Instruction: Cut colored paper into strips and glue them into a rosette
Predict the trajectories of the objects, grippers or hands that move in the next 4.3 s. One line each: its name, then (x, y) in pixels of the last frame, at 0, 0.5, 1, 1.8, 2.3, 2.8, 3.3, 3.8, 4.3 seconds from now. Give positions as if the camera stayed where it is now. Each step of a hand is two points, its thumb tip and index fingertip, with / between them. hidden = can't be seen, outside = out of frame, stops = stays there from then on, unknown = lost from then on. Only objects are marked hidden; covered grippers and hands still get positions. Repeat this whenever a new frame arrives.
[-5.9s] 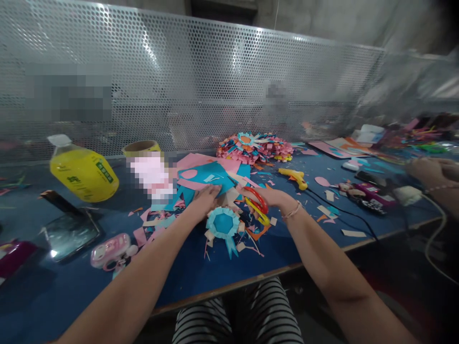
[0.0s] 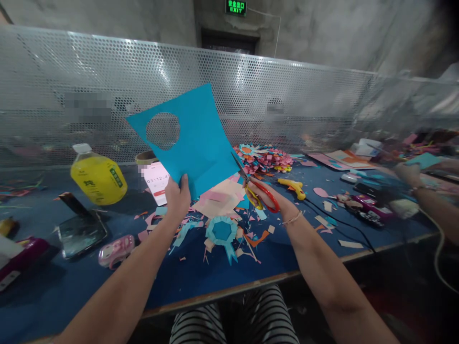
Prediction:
teal paper sheet with round hole: (191, 140) (204, 152) (193, 146) (197, 147) (205, 151) (204, 151) (206, 154) (211, 156) (211, 156)
left hand: (185, 174)/(184, 171) (188, 174)/(186, 169) (189, 174)/(188, 168) (191, 176)/(190, 171) (196, 177)/(192, 172) (195, 177)/(193, 173) (197, 179)/(196, 179) (202, 180)/(201, 181) (202, 181)/(201, 183)
right hand: (247, 184)/(246, 191) (245, 183)/(247, 188) (242, 184)/(244, 188) (240, 184)/(246, 193) (241, 185)/(246, 198) (241, 184)/(245, 196) (240, 186)/(248, 195) (243, 181)/(249, 198) (245, 176)/(252, 199)

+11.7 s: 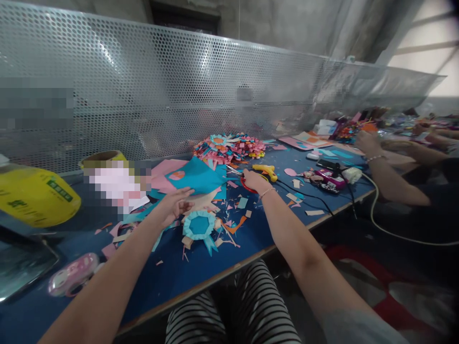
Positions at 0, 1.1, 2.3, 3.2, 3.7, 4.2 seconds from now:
red and yellow scissors: (242, 178) (230, 173) (221, 189) (245, 167) (228, 181) (232, 178)
small teal paper strip: hidden hidden hidden (175, 179) (165, 181) (189, 197)
left hand: (191, 194)/(191, 188) (204, 202)/(201, 183) (190, 188)/(186, 192) (180, 183)/(176, 190) (172, 182)/(169, 187) (181, 187)/(188, 188)
right hand: (244, 180)/(244, 177) (225, 188)/(220, 176) (210, 194)/(211, 194) (234, 161)/(239, 163) (224, 180)/(223, 177) (232, 176)/(230, 170)

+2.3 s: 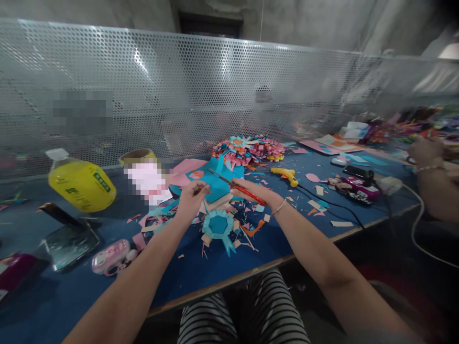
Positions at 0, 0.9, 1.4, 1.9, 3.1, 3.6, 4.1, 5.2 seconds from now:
red and yellow scissors: (240, 189) (264, 169) (245, 182) (249, 179) (201, 199) (197, 203) (200, 198) hidden
small teal paper strip: hidden (197, 176) (188, 178) (209, 195) hidden hidden hidden hidden
left hand: (211, 185)/(207, 189) (202, 180)/(198, 187) (194, 178)/(191, 184) (202, 185)/(207, 186) (202, 201)/(203, 188) unknown
right hand: (230, 193)/(229, 193) (254, 161)/(258, 164) (242, 180)/(240, 177) (250, 176)/(248, 171) (201, 202)/(193, 191) (198, 204)/(186, 195) (194, 203)/(189, 193) unknown

